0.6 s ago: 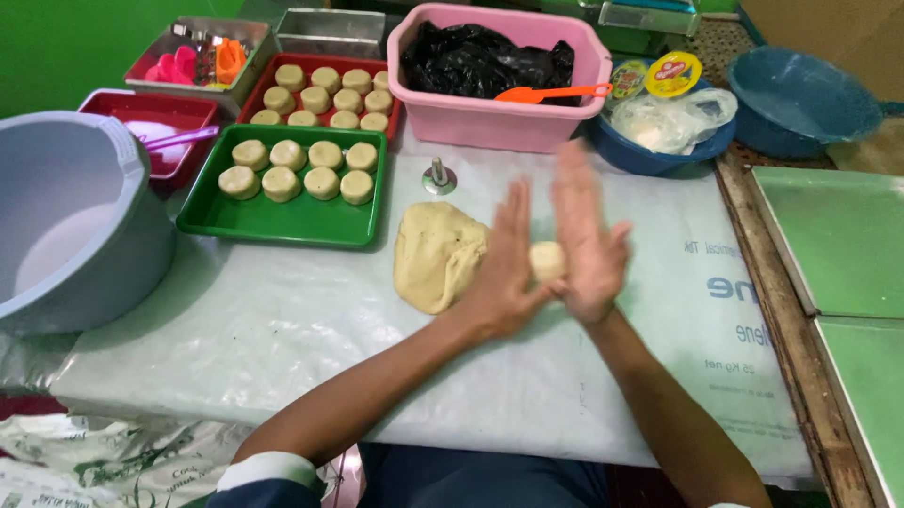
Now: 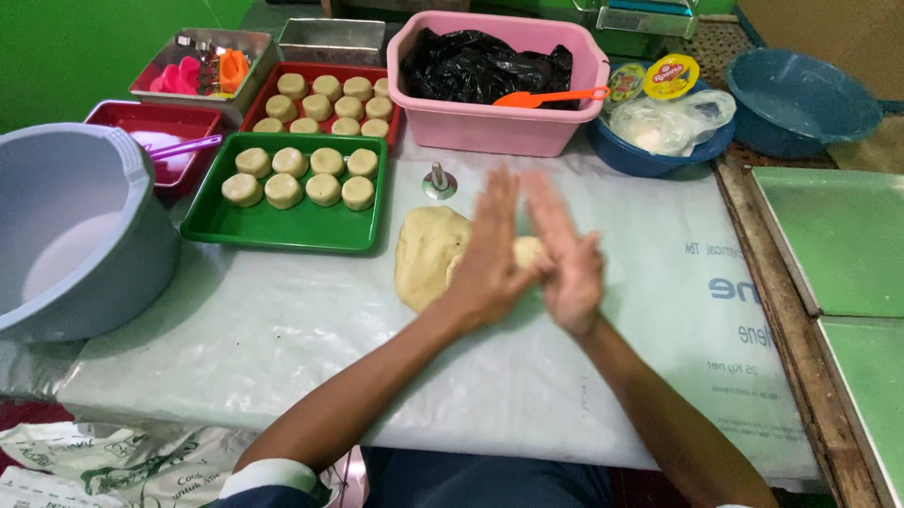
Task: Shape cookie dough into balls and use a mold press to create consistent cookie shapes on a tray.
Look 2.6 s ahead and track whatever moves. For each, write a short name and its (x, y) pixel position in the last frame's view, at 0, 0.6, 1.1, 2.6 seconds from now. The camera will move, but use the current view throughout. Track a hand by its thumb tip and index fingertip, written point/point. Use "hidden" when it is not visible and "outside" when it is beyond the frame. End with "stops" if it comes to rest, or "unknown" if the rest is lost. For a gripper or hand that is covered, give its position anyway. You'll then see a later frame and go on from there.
small cookie dough ball: (528, 254) (503, 238) (525, 219) (531, 251)
left hand: (559, 267)/(516, 175) (483, 183)/(454, 131) (545, 220)/(540, 219) (541, 266)/(509, 192)
right hand: (596, 233)/(546, 174) (544, 244)/(509, 186) (543, 243)/(549, 169) (515, 260)/(520, 233)

